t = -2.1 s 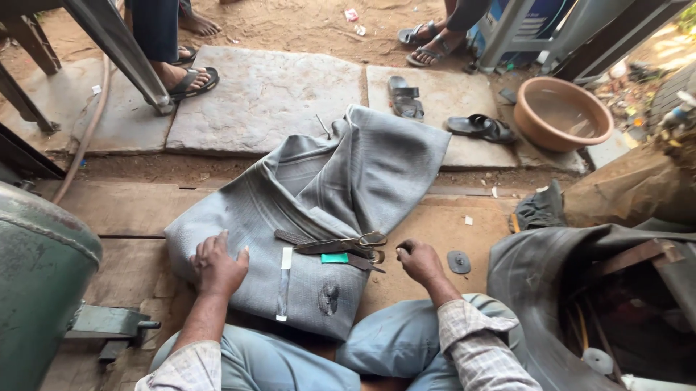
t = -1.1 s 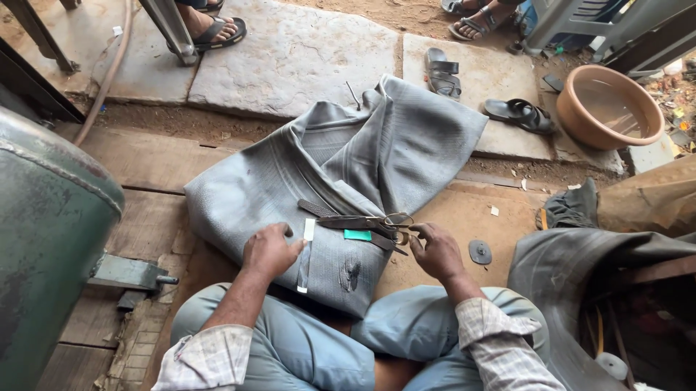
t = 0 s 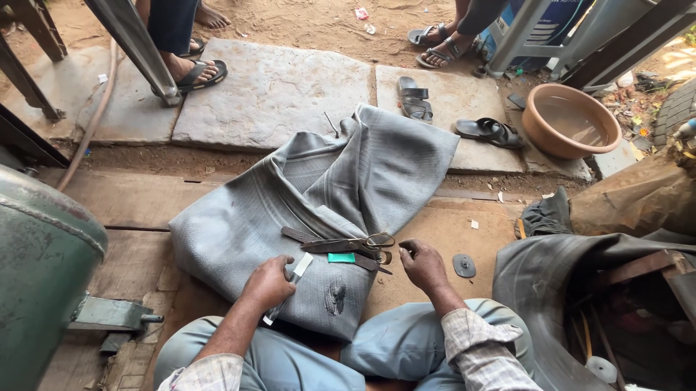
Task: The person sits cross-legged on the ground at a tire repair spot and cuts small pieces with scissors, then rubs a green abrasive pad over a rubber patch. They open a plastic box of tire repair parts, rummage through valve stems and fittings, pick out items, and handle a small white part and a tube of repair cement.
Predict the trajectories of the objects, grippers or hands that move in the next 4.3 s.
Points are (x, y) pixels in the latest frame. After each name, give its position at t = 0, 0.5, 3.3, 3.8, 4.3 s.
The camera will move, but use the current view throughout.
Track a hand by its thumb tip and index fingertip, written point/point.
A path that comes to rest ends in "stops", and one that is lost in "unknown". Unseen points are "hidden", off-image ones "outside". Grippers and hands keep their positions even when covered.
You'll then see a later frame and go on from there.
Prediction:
silver strip with white ends: (288, 288) (276, 270) hidden hidden hidden
left hand: (288, 287)/(290, 259) (267, 262)/(263, 251) unknown
right hand: (401, 249)/(403, 245) (401, 250)/(402, 245) outside outside outside

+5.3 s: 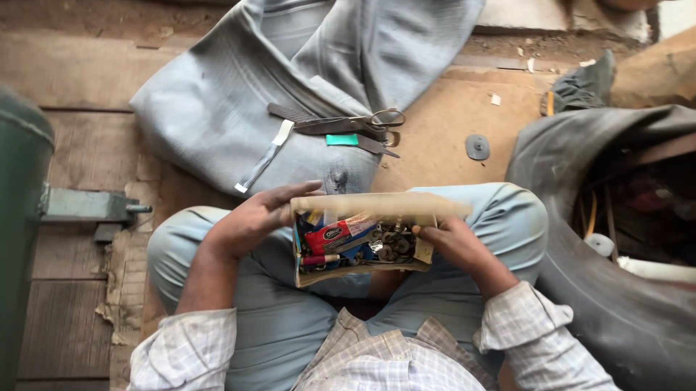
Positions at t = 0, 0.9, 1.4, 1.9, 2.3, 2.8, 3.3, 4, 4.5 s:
hinged plastic parts box: (368, 237) (358, 210) stops
red tube of repair cement: (339, 234) (339, 234) (344, 233) (337, 188) (330, 189) stops
blue L-shaped patch sheet: (357, 250) (357, 250) (357, 250) (357, 250) (357, 250) (357, 250) (325, 240) (344, 152) (335, 155)
left hand: (293, 213)/(314, 190) (298, 184)/(321, 200) (293, 181)/(319, 199) (285, 177)/(316, 193) stops
right hand: (418, 225)/(409, 205) (415, 211)/(416, 201) (369, 238)/(370, 218) (373, 192)/(377, 166) (320, 240)/(308, 224) (386, 170)/(388, 146) (339, 248)/(343, 228) (391, 157)/(394, 138) (327, 269)/(337, 255)

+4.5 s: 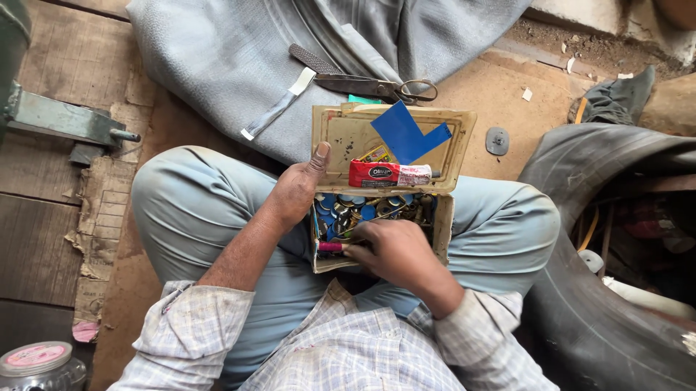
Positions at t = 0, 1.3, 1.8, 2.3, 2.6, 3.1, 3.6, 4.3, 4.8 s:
pink thread spool: (334, 248) (350, 140) stops
brass valve with green cap: hidden hidden hidden hidden hidden (362, 230) (389, 222) (401, 218) (386, 213)
thin flat metal blade: hidden hidden hidden hidden (357, 225) (368, 225) (420, 203) (425, 201) (416, 194)
left hand: (323, 147)/(342, 173) (318, 147)/(345, 173) (315, 148)/(339, 166) (318, 146)/(343, 168) (319, 148)/(342, 169) (328, 150)/(324, 154) (330, 163)/(295, 139) (357, 184)/(343, 168) (383, 226)/(385, 205)
right hand: (347, 252)/(358, 238) (397, 235)/(398, 227) (373, 232)/(375, 225) (411, 221)/(408, 210) (360, 230)/(361, 212) (372, 222)/(368, 208) (396, 217)/(396, 204) (408, 218)/(405, 202) (398, 215)/(394, 206)

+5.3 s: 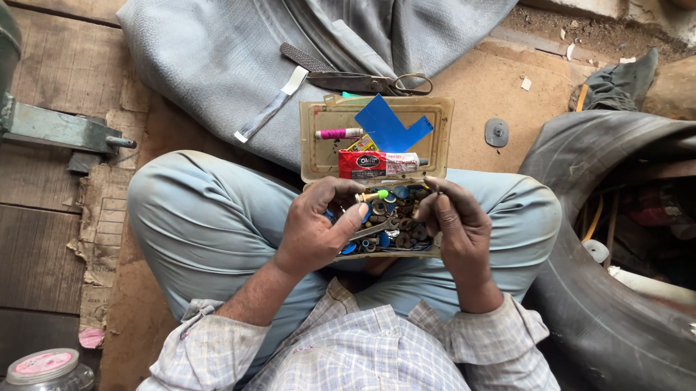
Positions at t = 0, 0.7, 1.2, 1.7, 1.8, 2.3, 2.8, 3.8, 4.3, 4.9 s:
small steel wrench: (368, 231) (368, 231) (368, 231) (363, 229) (361, 202) (349, 203) stops
brass valve with green cap: (373, 195) (377, 281) (361, 281) (354, 288) (354, 286) (350, 293) (349, 292) (348, 292) (343, 308) (339, 311)
thin flat metal blade: (400, 182) (452, 191) (423, 213) (388, 231) (389, 214) (376, 245) (395, 212) (405, 214) (388, 245) (369, 217)
left hand: (364, 209)/(360, 194) (371, 287)/(374, 269) (353, 288)/(358, 268) (347, 292)/(348, 274) (346, 290)/(347, 274) (344, 296)/(350, 274) (342, 298)/(346, 278) (342, 295)/(345, 276) (337, 311)/(341, 300) (333, 313)/(339, 305)
right hand: (442, 202)/(432, 183) (465, 215)/(458, 190) (455, 232)/(447, 208) (392, 249)/(396, 246) (397, 232)/(396, 224) (397, 248)/(395, 239) (412, 227)/(410, 218) (431, 227)/(427, 215) (412, 248)/(406, 237) (390, 228)/(383, 216)

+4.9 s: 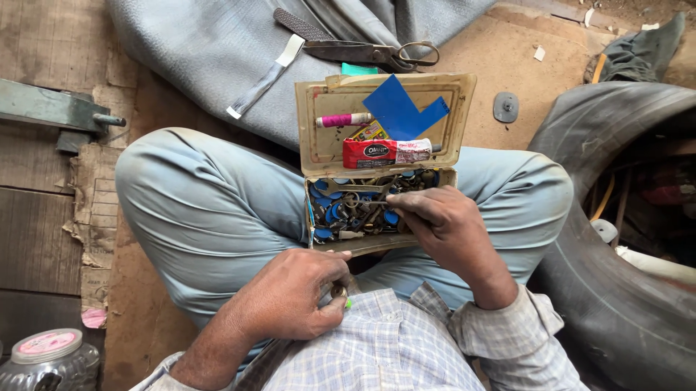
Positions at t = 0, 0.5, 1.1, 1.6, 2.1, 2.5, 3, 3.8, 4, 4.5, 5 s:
brass valve with green cap: (345, 300) (345, 299) (355, 253) (356, 219) hidden hidden hidden (360, 236) (358, 235) hidden hidden
small white plastic nozzle: (350, 235) (350, 235) (383, 195) (396, 191) (400, 191) (391, 181) (391, 200) (388, 205) (389, 206) (397, 209) (393, 214)
left hand: (339, 302)/(345, 293) (339, 300)/(344, 291) (346, 252)/(349, 247) (361, 193)/(371, 190) (388, 198)/(386, 197) (379, 190)/(381, 193) (381, 196)/(382, 204) (379, 195)/(381, 215) (380, 196)/(382, 214) (389, 202)/(381, 210) (388, 203)/(378, 223)
right hand: (399, 213)/(392, 201) (362, 235)/(365, 228) (391, 206)/(392, 205) (415, 192)/(409, 183) (419, 187)/(407, 175) (422, 186)/(413, 169) (407, 196)/(401, 190) (399, 208)/(403, 199) (400, 209)/(404, 198) (400, 213)/(402, 209) (397, 225)/(407, 221)

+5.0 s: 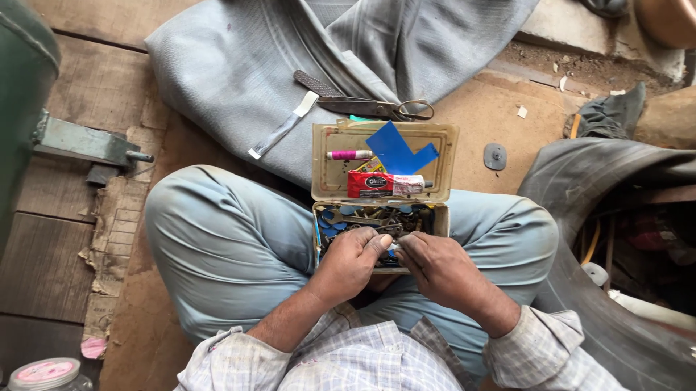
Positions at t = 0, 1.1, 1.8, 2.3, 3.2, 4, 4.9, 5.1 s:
brass valve with green cap: hidden hidden hidden hidden (365, 265) (361, 246) stops
small white plastic nozzle: (393, 245) (392, 240) (396, 237) (396, 241) (393, 229) (513, 181) (546, 167) (546, 167)
left hand: (388, 236)/(379, 255) (383, 231)/(381, 251) (382, 230)/(383, 249) (386, 232)/(387, 249) (385, 236)/(387, 240) (388, 251)/(390, 240) stops
right hand: (397, 257)/(406, 254) (396, 258)/(398, 235) (407, 247)/(408, 234) (409, 247)/(403, 236) (430, 239)/(423, 224) (514, 190)/(504, 180) (552, 167)/(550, 166) (552, 166)/(551, 164)

